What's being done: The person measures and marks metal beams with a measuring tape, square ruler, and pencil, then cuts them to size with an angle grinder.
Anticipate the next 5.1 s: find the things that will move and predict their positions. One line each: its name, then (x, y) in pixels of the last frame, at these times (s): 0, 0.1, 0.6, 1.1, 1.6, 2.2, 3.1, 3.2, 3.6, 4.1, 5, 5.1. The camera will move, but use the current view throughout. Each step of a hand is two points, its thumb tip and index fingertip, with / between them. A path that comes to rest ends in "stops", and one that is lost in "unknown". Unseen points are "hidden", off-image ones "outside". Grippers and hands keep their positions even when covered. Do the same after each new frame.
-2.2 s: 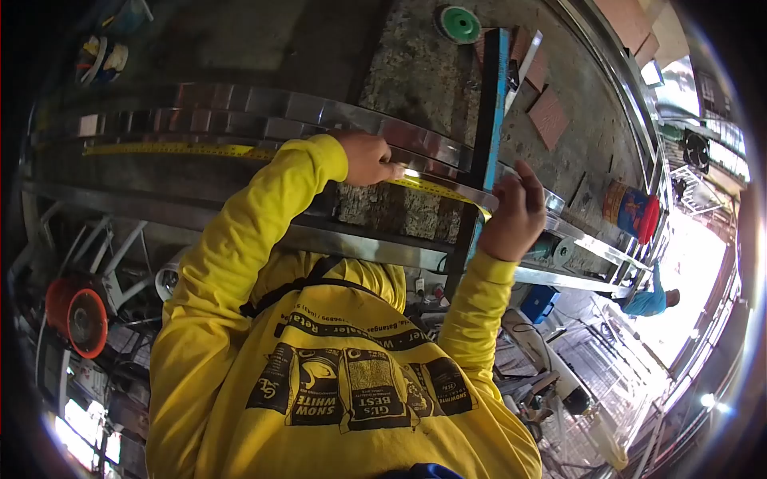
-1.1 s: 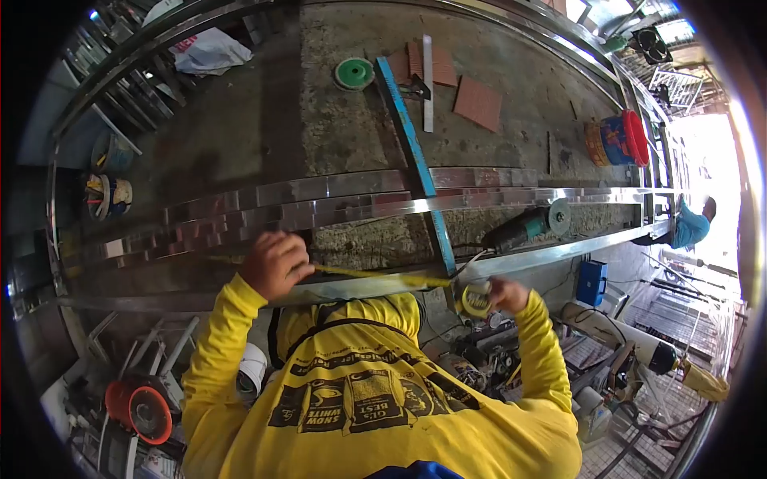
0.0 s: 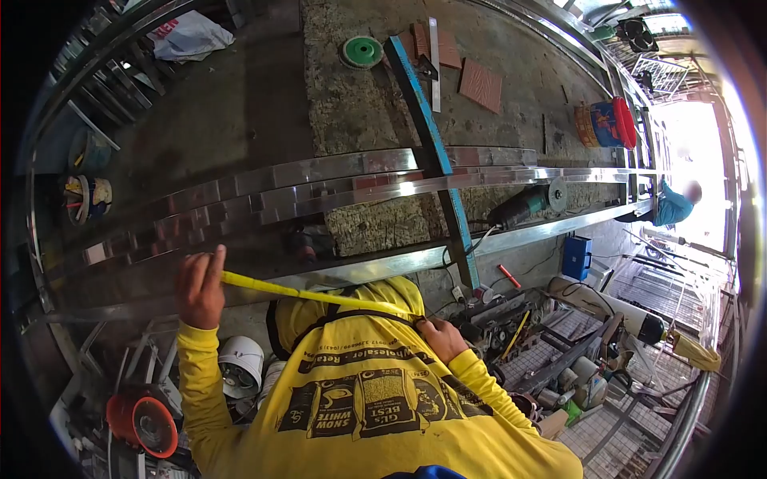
yellow and black tape measure: (422, 325) (419, 325) (397, 337) (369, 353) (400, 369) (375, 363) (483, 123) (477, 121) (477, 131) stops
steel combination square with black head: (433, 68) (433, 68) (433, 68) (433, 68) (433, 68) (433, 68) (433, 68) (433, 68) (440, 60) (391, 144) (357, 167) (357, 166)
left hand: (211, 271)/(219, 247) (193, 270)/(199, 245) (105, 261)/(109, 234) (34, 200)/(50, 167) unknown
right hand: (416, 324)/(423, 329) (414, 324)/(421, 331) (401, 341)/(411, 341) (387, 356)/(395, 352) (385, 355)/(397, 350) (382, 358)/(391, 355) (482, 128)/(482, 129) (475, 120)/(474, 123) (513, 124)/(514, 135) (397, 211)/(392, 219) (430, 237)/(422, 222) (431, 233)/(421, 218)

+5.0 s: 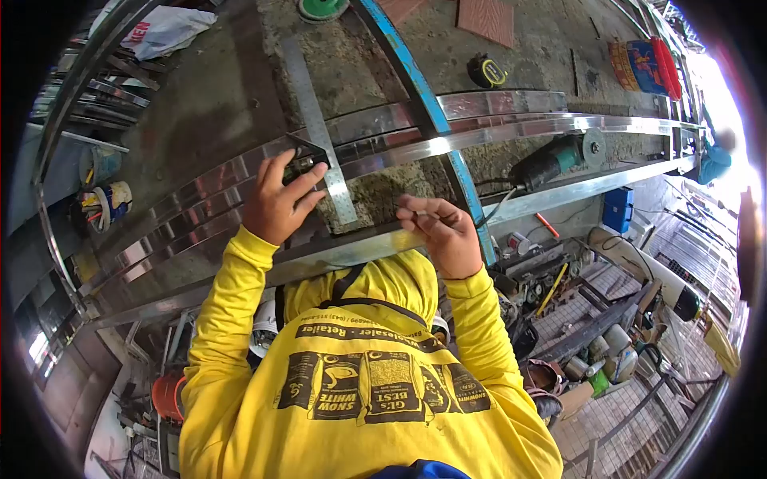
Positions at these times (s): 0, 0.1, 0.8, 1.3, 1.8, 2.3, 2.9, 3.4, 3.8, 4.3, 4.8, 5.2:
steel combination square with black head: (320, 144) (321, 142) (318, 141) (318, 139) (319, 137) (319, 137) (317, 135) (316, 133) (315, 133) (309, 134) (281, 143) (321, 145)
thin marking pencil: (429, 216) (421, 210) (387, 189) (362, 179) (357, 179) (352, 178) hidden hidden hidden hidden hidden hidden
right hand: (421, 217)/(410, 200) (419, 214)/(407, 196) (381, 191)/(381, 192) (357, 183)/(360, 177) (356, 185)/(361, 176) (351, 187)/(354, 177) (337, 179)/(340, 168) (338, 179)/(340, 169) (336, 169)/(338, 161) (360, 195)/(334, 140) (398, 244)/(391, 251) (335, 211)/(339, 215)

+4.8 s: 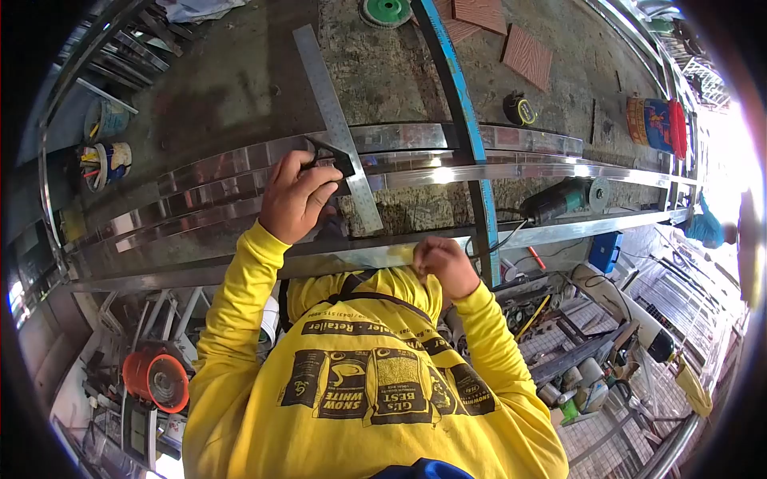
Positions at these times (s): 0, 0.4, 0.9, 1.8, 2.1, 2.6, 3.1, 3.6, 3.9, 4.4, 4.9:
steel combination square with black head: (339, 139) (370, 149) (361, 131) (361, 134) (363, 130) stops
thin marking pencil: hidden hidden hidden (444, 207) (433, 195) (412, 182) (401, 174) (391, 175) hidden hidden hidden
left hand: (335, 187)/(335, 173) (338, 199)/(328, 152) (328, 196)/(305, 154) (340, 193)/(366, 164) stops
right hand: (424, 256)/(415, 261) (372, 216)/(372, 220) (366, 197)/(380, 211) (448, 208)/(441, 202) (434, 201)/(428, 191) (407, 190)/(413, 179) (395, 186)/(400, 173) (383, 193)/(389, 174) (379, 180)/(387, 164) (380, 188)/(389, 170) (387, 211)/(393, 195)

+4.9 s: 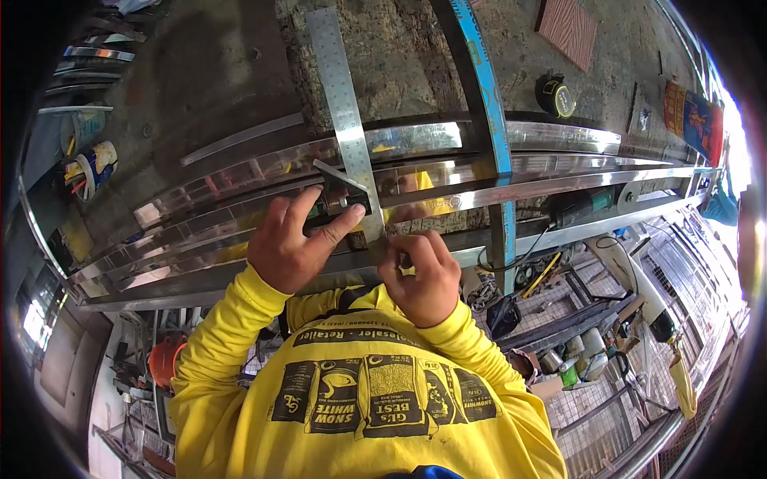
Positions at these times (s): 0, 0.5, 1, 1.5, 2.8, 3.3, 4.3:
thin marking pencil: hidden hidden hidden hidden hidden (459, 250) (435, 247)
left hand: (329, 226)/(358, 210) (333, 229)/(352, 210) (334, 232)/(353, 211) (305, 237)/(287, 184) (333, 234)/(357, 214) stops
right hand: (388, 258)/(394, 242) (419, 294)/(409, 269) (400, 265)/(383, 236) (369, 253)/(373, 260) (458, 258)/(459, 253) (467, 252)/(463, 232) (431, 254)/(432, 242)

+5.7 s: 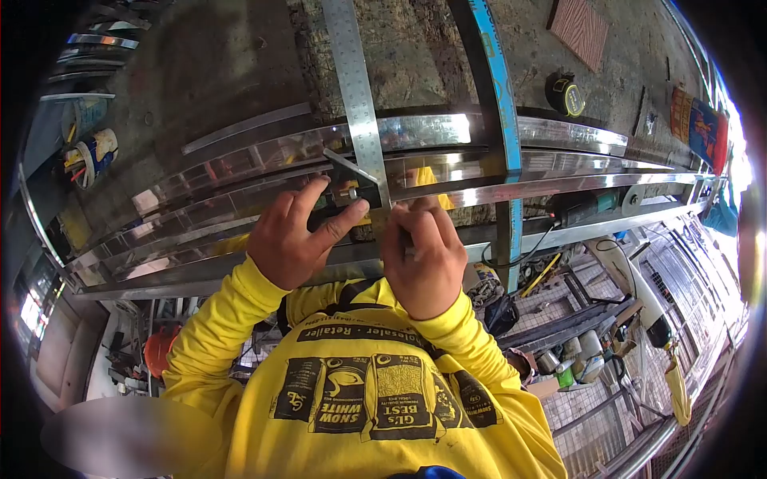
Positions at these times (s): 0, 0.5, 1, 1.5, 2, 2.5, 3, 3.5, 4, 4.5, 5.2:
steel combination square with black head: (366, 144) (365, 142) (365, 144) (359, 152) (359, 155) (344, 145) (333, 149) (349, 135) (360, 135) stops
thin marking pencil: hidden hidden hidden hidden hidden hidden hidden hidden hidden (458, 227) (419, 217)
left hand: (331, 225)/(362, 207) (334, 224)/(360, 205) (336, 221)/(366, 205) (336, 228)/(357, 209) (335, 227)/(358, 208) (289, 238)/(277, 192) (297, 238)/(284, 193) (342, 212)/(364, 191) stops
right hand: (392, 224)/(397, 213) (394, 220)/(397, 208) (390, 226)/(397, 216) (400, 253)/(393, 202) (423, 254)/(413, 260) (375, 257)/(388, 267) (365, 245)/(381, 256) (375, 237)/(387, 248) (439, 227)/(446, 232) (466, 231)/(462, 208) (416, 229)/(420, 216)

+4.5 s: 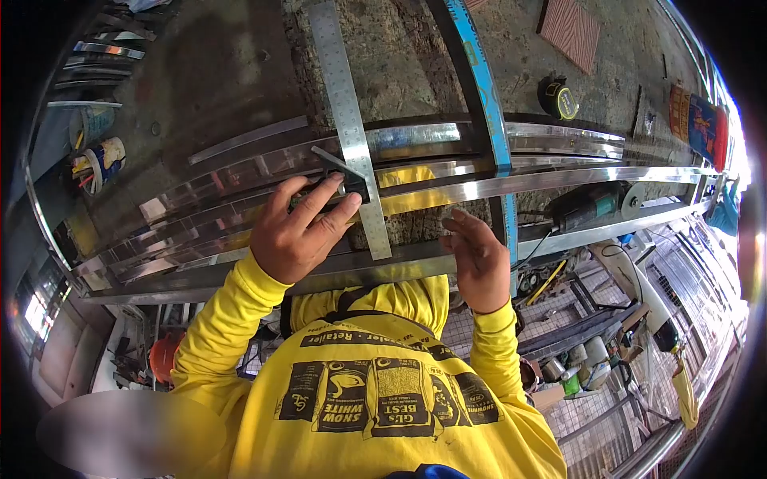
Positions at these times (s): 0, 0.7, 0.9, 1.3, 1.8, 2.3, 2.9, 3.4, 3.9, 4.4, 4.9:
steel combination square with black head: (354, 146) (351, 145) (352, 143) (353, 141) (353, 142) (353, 142) (347, 131) (340, 164) (257, 206) (290, 224) (268, 251)
thin marking pencil: (451, 234) (410, 224) (402, 216) (398, 211) hidden hidden hidden hidden hidden hidden hidden
left hand: (339, 219)/(357, 197) (339, 221)/(356, 199) (336, 220)/(355, 200) (334, 220)/(354, 199) (335, 222)/(354, 198) (332, 222)/(353, 199) (336, 224)/(350, 199) (336, 226)/(339, 201) (262, 231)/(255, 226) (301, 265)/(298, 264) (287, 280)/(282, 284)
right hand: (459, 237)/(455, 215) (407, 236)/(411, 223) (396, 229)/(402, 216) (388, 225)/(396, 215) (378, 217)/(383, 201) (378, 218)/(384, 204) (374, 209)/(378, 202) (401, 267)/(418, 252) (396, 283)/(385, 237) (407, 273)/(394, 282) (423, 250)/(395, 204)

